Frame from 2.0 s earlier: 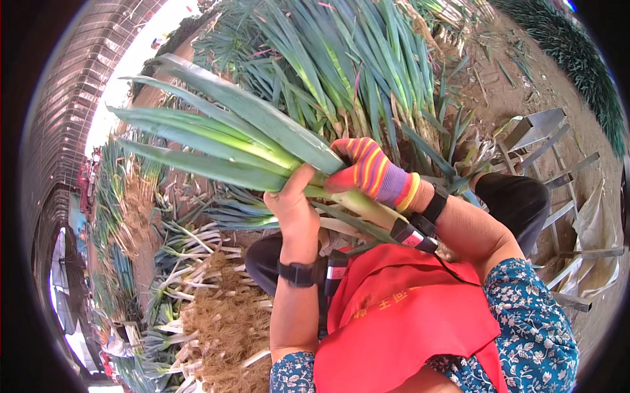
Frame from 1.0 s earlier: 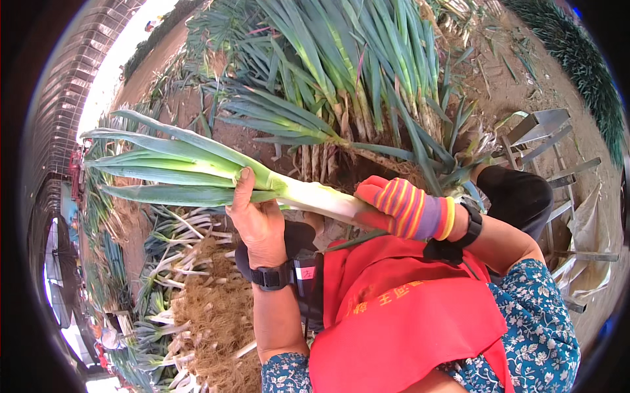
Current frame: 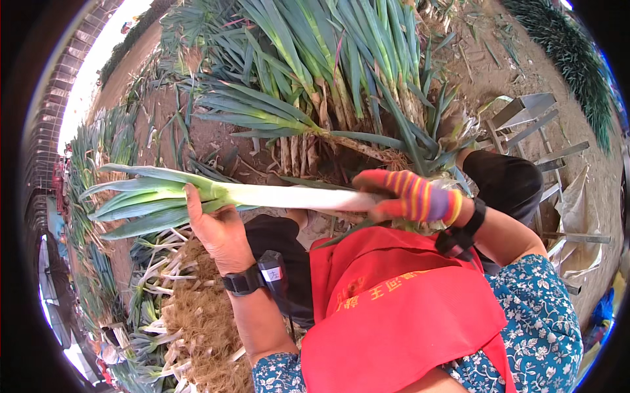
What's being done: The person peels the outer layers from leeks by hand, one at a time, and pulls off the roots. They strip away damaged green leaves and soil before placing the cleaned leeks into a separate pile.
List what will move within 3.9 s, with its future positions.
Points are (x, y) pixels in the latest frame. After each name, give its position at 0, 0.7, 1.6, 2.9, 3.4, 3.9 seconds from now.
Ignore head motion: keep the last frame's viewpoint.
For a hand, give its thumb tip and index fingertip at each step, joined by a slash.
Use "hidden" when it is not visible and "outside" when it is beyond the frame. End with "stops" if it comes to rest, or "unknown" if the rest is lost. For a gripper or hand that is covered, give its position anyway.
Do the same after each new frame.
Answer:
large leek with thick white stalk: (236, 194) (225, 179) (219, 186) (226, 199) (238, 209) (257, 188)
leek with broad leaves and soiled stalk: (307, 128) (307, 128) (307, 128) (307, 128) (307, 128) (304, 108)
left hand: (188, 189)/(193, 181) (259, 170)/(256, 172) (231, 160)/(236, 170) (192, 188)/(212, 195) (219, 193)/(229, 203) (268, 190)/(254, 192)
right hand: (374, 214)/(358, 183) (328, 239)/(323, 230) (393, 225)/(393, 217) (405, 207)/(403, 197) (393, 179)/(385, 172) (338, 143)/(337, 120)

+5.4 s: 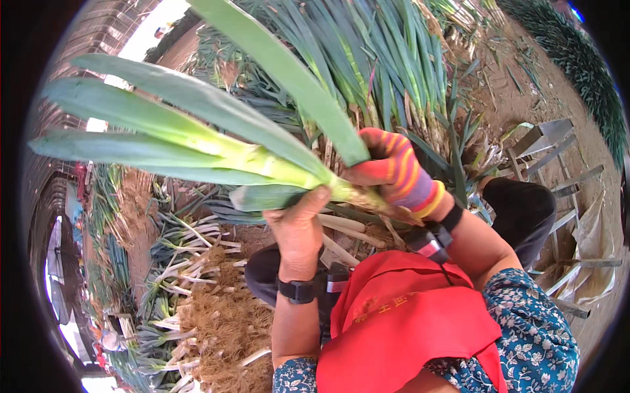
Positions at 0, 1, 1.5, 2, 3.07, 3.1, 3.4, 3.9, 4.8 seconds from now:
leek with broad leaves and soiled stalk: (300, 175) (272, 171) (322, 110) (314, 169) (293, 214) (291, 216) (309, 209) (297, 223) (256, 214)
left hand: (325, 191)/(294, 162) (286, 178)/(276, 161) (406, 207)/(402, 207) (309, 163)/(311, 160) (301, 211)/(310, 193) (301, 211)/(309, 192) (328, 207)/(323, 180) (303, 224)/(312, 209) (217, 208)/(233, 206)
right hand: (354, 176)/(346, 157) (380, 236)/(375, 219) (399, 187)/(403, 172) (416, 188)/(408, 166) (455, 170)/(459, 165) (457, 170)/(461, 165) (353, 216)/(347, 191) (417, 168)/(422, 165) (433, 183)/(433, 180)

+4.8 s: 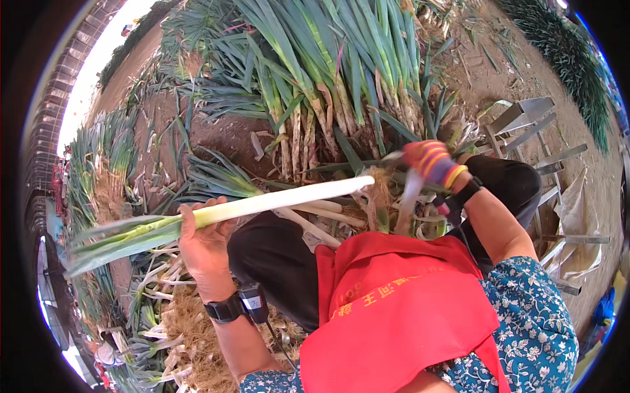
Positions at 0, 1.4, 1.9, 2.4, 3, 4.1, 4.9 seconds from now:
leek with broad leaves and soiled stalk: (222, 212) (219, 237) (218, 233) (220, 231) (222, 230) hidden hidden
large leek with full fan of leaves: (307, 86) (307, 86) (307, 86) (307, 86) (307, 86) (296, 78) (308, 68)
left hand: (182, 209)/(198, 205) (206, 232)/(205, 234) (208, 225)/(207, 229) (212, 223)/(211, 225) (214, 223)/(212, 222) (217, 205)/(219, 203) (302, 144)/(305, 144)
right hand: (409, 164)/(410, 161) (434, 181)/(437, 168) (361, 180)/(347, 164) (345, 206)/(338, 192) (347, 215)/(345, 209) (336, 159)/(337, 149) (341, 137)/(344, 138)

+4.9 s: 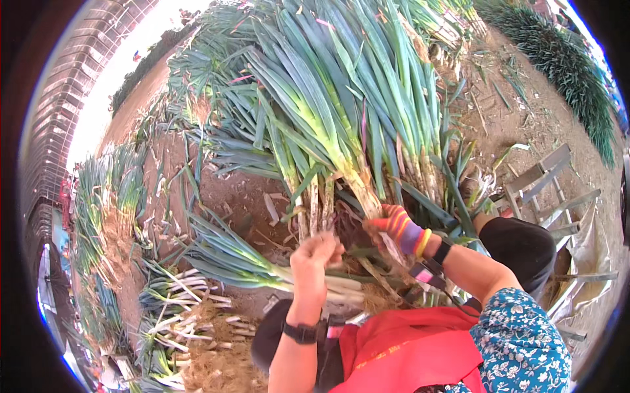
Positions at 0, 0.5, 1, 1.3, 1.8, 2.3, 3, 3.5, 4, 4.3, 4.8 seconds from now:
large leek with full fan of leaves: (343, 162) (336, 242) (292, 246) (292, 250) (313, 228) (356, 211) (325, 291) (322, 312) (329, 315) (335, 317) (290, 313)
left hand: (332, 238)/(334, 236) (346, 237)/(339, 218) (299, 253)/(285, 233) (299, 246)/(284, 231) (319, 229)/(304, 218) (394, 274)/(386, 254) (345, 287)/(331, 269) (334, 300)/(317, 286) (345, 311)/(335, 294) (340, 337)/(349, 310) (244, 313)/(258, 291)
right hand: (370, 222)/(372, 221) (395, 281)/(384, 253) (429, 258)/(432, 247) (438, 258)/(438, 232) (398, 281)/(407, 266) (442, 278)/(438, 259) (363, 281)/(360, 258) (370, 306)/(372, 285) (379, 292)/(385, 285) (398, 280)/(404, 271) (455, 267)/(455, 247)

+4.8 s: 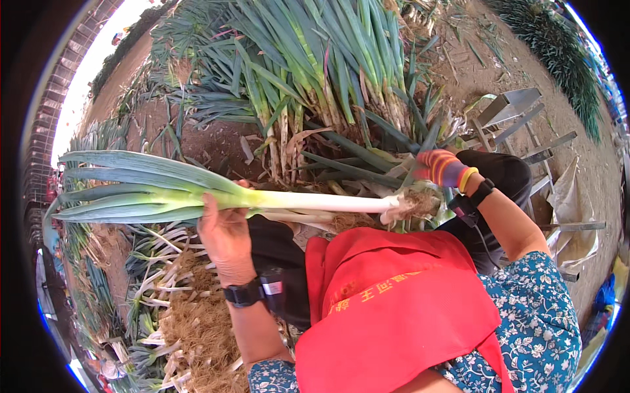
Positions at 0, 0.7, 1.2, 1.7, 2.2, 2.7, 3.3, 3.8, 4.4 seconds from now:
large leek with full fan of leaves: (246, 198) (267, 188) (265, 194) (245, 214) (242, 201) (242, 201) (242, 201) (242, 201) hidden
slender leek with bent leaves: hidden hidden hidden hidden (345, 86) (369, 60) (295, 114) (262, 150) (245, 185)
left hand: (203, 195)/(219, 181) (276, 171)/(278, 178) (259, 177)/(258, 184) (258, 213)/(254, 214) (296, 183)/(296, 183) (309, 133)/(304, 127) (314, 112)/(315, 105) (281, 148)/(281, 139) (244, 171)/(245, 170)
right hand: (418, 181)/(417, 164) (354, 237)/(336, 233) (456, 209)/(442, 199) (376, 150)/(379, 144) (357, 138)/(363, 133) (374, 96)/(372, 89) (389, 193)/(380, 190) (335, 191)/(332, 165) (366, 227)/(369, 223)

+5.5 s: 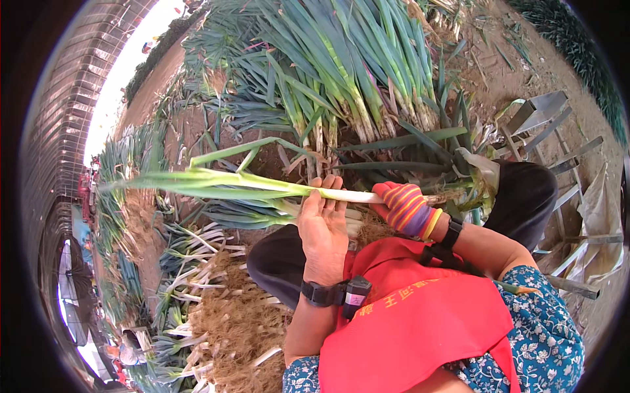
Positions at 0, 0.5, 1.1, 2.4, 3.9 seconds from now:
slender leek with bent leaves: (290, 189) (299, 181) (298, 179) (310, 211) (285, 218)
left hand: (313, 191)/(321, 179) (341, 203)/(332, 178) (335, 206)/(334, 199) (309, 213)/(306, 202) (262, 220)/(263, 214)
right hand: (375, 208)/(379, 197) (381, 211)/(378, 197) (385, 237)/(379, 235) (381, 214)/(380, 187) (407, 181)/(407, 156)

